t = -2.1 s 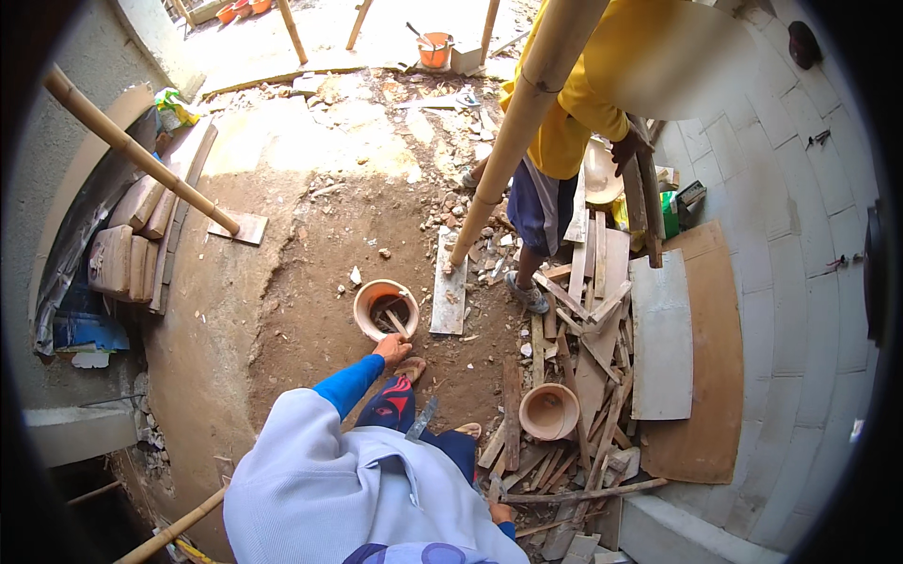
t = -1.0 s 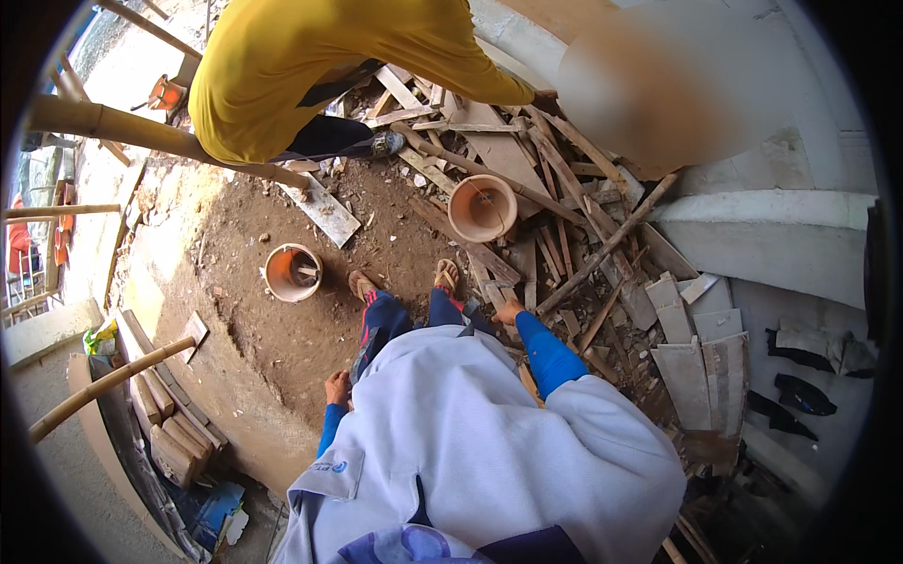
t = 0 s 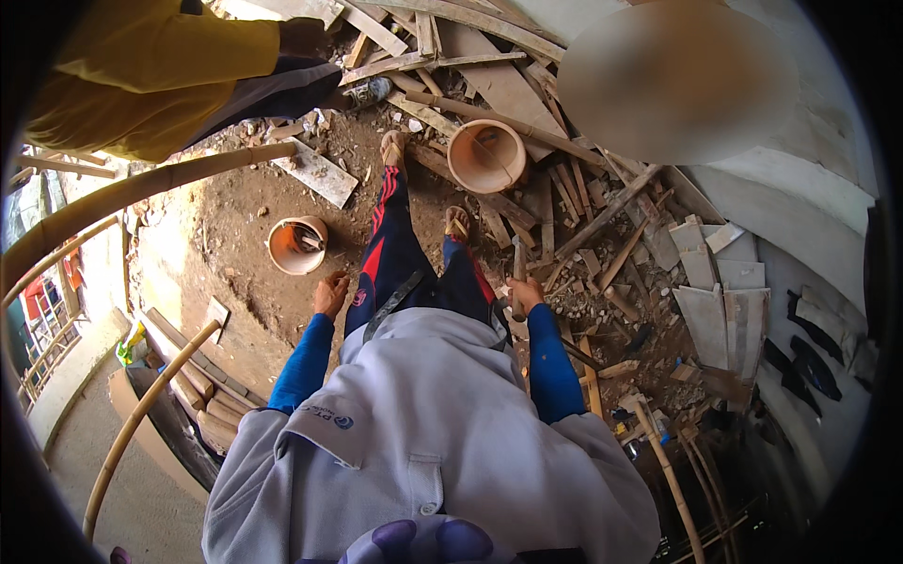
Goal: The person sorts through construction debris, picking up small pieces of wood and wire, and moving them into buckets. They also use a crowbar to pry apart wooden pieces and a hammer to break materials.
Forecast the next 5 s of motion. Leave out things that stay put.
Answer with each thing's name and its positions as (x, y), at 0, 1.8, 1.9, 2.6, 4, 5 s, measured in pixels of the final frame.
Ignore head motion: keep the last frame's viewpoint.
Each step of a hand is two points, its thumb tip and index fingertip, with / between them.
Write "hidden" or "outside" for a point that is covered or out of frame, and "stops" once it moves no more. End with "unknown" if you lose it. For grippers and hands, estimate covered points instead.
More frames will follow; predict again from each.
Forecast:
wooden-handled hatchet: (519, 268) (462, 361) (461, 358) (467, 331) (530, 232) (491, 279)
long bamboo pole with nails: (508, 124) (536, 166) (535, 164) (488, 168) (382, 62) (316, 425)
left hand: (346, 276)/(346, 274) (400, 151)/(387, 142) (397, 148)/(386, 136) (317, 166)/(318, 149) unknown
right hand: (507, 280)/(511, 284) (441, 377)/(448, 383) (442, 378)/(450, 384) (451, 346)/(456, 356) (531, 222)/(522, 230) (469, 257)/(470, 243)

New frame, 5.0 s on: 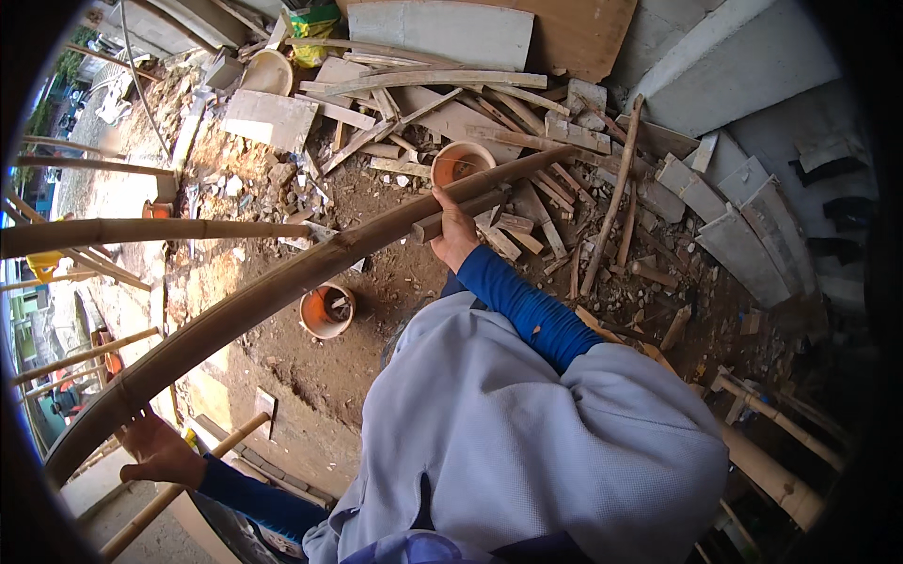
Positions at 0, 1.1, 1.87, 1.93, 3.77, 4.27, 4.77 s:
wooden-handled hatchet: (466, 211) (363, 334) (334, 407) (317, 373) (420, 206) (412, 209) (393, 213)
long bamboo pole with nails: (296, 279) (305, 535) (288, 523) (282, 520) (202, 338) (271, 278) (309, 324)
left hand: (117, 481)/(99, 401) outside outside outside (146, 480)/(87, 425) (198, 318)/(203, 310) (209, 387)/(209, 387)
right hand: (435, 189)/(440, 192) (360, 383)/(373, 368) (370, 447)/(362, 433) (351, 432)/(345, 416) (421, 237)/(428, 232) (414, 222)/(420, 221) (394, 225)/(404, 221)

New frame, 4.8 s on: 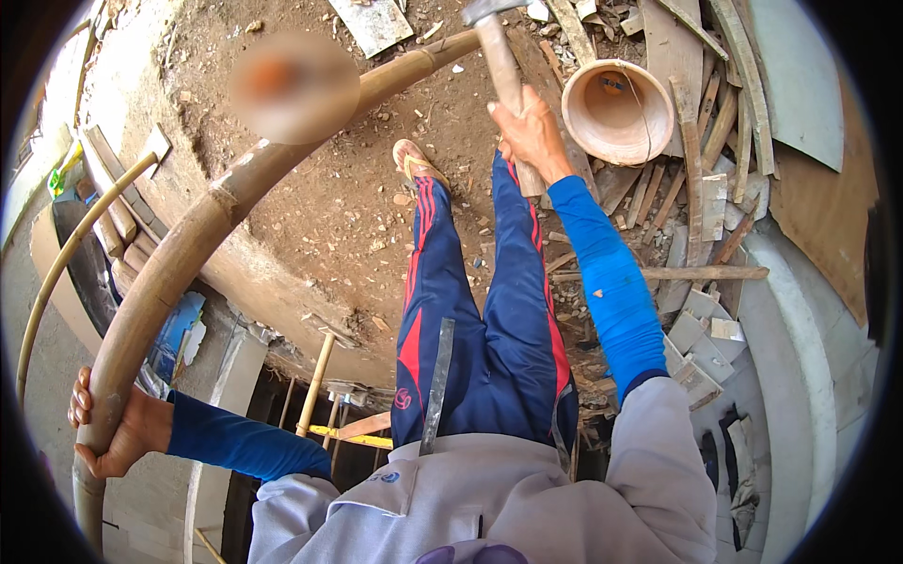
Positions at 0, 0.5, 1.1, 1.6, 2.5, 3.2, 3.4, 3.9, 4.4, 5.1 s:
wooden-handled hatchet: (504, 78) (499, 89) (545, 62) (514, 79) (540, 43) outside stops
long bamboo pole with nails: (226, 202) (243, 214) (249, 226) (260, 224) (327, 157) (309, 251) (309, 248) (332, 244) (338, 222) (375, 142)
pincers with thick black handles: hidden hidden hidden hidden hidden hidden (287, 110) (303, 91) (316, 77) (426, 128)
wooden-handled hammer: (304, 92) (304, 92) (304, 92) (304, 92) (304, 92) (304, 92) (304, 92) (325, 73) (378, 68) (378, 68)
left hand: (87, 444)/(80, 420) (104, 462)/(92, 435) (123, 484)/(108, 454) (129, 478)/(117, 450) (164, 388)/(186, 384) (225, 342)/(237, 338) (243, 308)/(257, 306) (285, 287)/(295, 285) (289, 257)/(302, 256) (298, 199)/(309, 199)
right hand: (490, 108)/(508, 110) (498, 126)/(515, 124) (524, 78)/(532, 87) (495, 113)/(509, 121) (557, 74)/(568, 66) (415, 115)/(417, 109) (307, 115)/(308, 109) (316, 97)/(331, 90) (337, 78)/(344, 66) (437, 155)/(450, 154)

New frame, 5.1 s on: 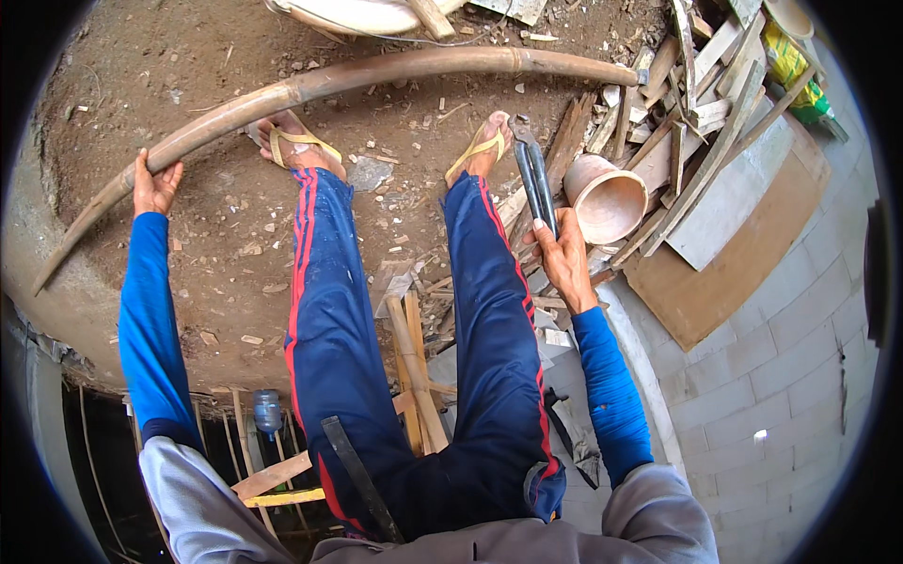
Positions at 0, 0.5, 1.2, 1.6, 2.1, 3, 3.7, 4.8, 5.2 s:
long bamboo pole with nails: (303, 89) (291, 102) (292, 110) (292, 114) (309, 106) stops
pincers with thick black handles: (533, 176) (538, 128) outside stops
long thin steel pincers: hidden hidden hidden outside outside (560, 111) (559, 101) (553, 106) (558, 114)
left hand: (145, 148)/(159, 150) (158, 152)/(166, 158) (241, 115)/(252, 118) (243, 123)/(258, 129) (272, 108)/(284, 96) (553, 113)/(561, 119) (549, 104)/(556, 107) (548, 96)/(558, 97) (556, 92)/(560, 105)
right hand: (538, 221)/(545, 224) (552, 189)/(555, 184) outside (409, 17)/(419, 18) (491, 116)/(486, 48) (584, 128)/(580, 134) (582, 109)/(579, 120) (578, 127)/(576, 143) (580, 123)/(572, 134)

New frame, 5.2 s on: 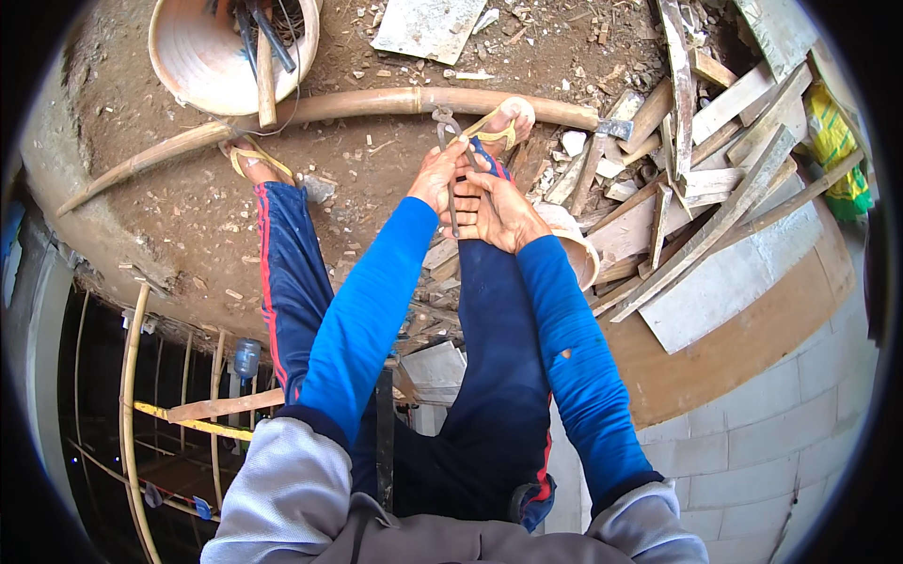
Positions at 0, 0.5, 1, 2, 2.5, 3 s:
long thin steel pincers: (453, 162) (449, 160) (462, 213) (241, 191) (165, 260) (141, 278)
left hand: (464, 137)/(472, 150) (468, 128)/(463, 142) (477, 185)/(468, 195) (225, 185)/(241, 181) (152, 258)/(166, 249) (142, 291)/(145, 266)
right hand: (468, 175)/(456, 187) (452, 176)/(434, 184) (453, 270)/(447, 272) (270, 285)/(276, 233) (196, 318)/(191, 275) (144, 299)/(155, 292)

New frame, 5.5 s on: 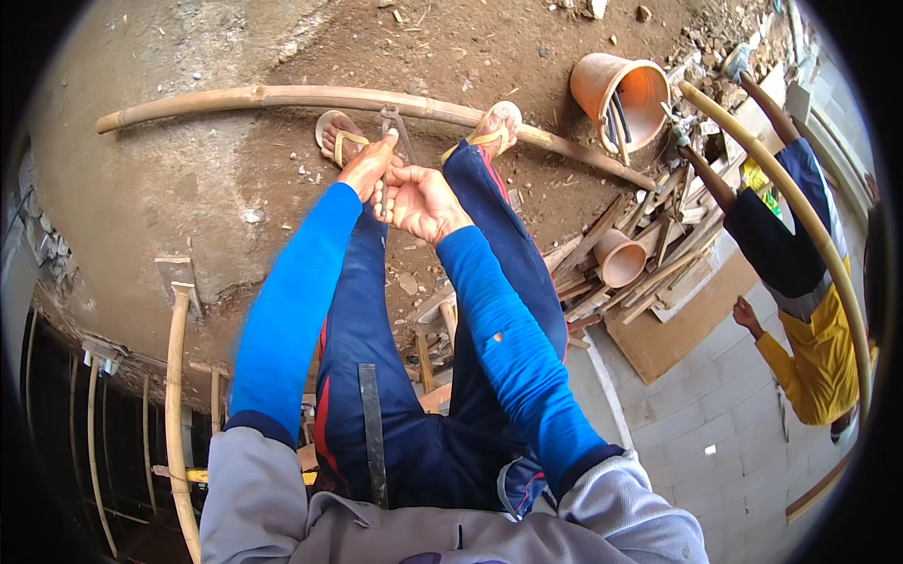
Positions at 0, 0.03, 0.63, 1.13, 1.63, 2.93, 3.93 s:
long bamboo pole with nails: (381, 100) (381, 100) (381, 100) (381, 100) (474, 111) (620, 223) (601, 325)
long thin steel pincers: (395, 148) (394, 150) (469, 238) (648, 176) (551, 258) (517, 338) (520, 366)
left hand: (395, 139)/(399, 162) (399, 136)/(400, 162) (492, 236)/(464, 226) (333, 202)/(329, 201) (418, 138)/(433, 98) (625, 373)/(662, 346) (628, 372)/(640, 358)
right hand: (394, 167)/(379, 163) (392, 171)/(380, 166) (455, 318)/(441, 305) (646, 197)/(632, 181) (541, 288)/(535, 256) (508, 348)/(507, 332) (519, 370)/(519, 361)

